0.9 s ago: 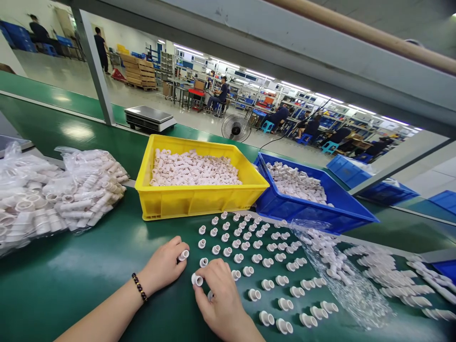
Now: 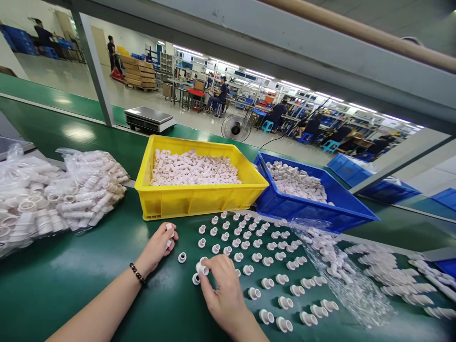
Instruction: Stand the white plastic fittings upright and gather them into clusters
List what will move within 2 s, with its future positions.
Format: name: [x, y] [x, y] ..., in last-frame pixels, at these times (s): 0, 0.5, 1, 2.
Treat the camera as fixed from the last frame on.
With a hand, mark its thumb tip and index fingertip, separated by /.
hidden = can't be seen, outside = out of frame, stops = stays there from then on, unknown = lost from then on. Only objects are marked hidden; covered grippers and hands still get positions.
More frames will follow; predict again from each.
white plastic fitting: [170, 229] [180, 235] [186, 233] [187, 233]
white plastic fitting: [202, 269] [179, 299] [184, 294] [187, 295]
left hand: [175, 227]/[177, 229] [184, 236]/[185, 236] [186, 228]/[184, 225] [169, 237]/[173, 224]
right hand: [206, 275]/[201, 271] [186, 304]/[179, 296] [190, 295]/[186, 280] [196, 292]/[192, 289]

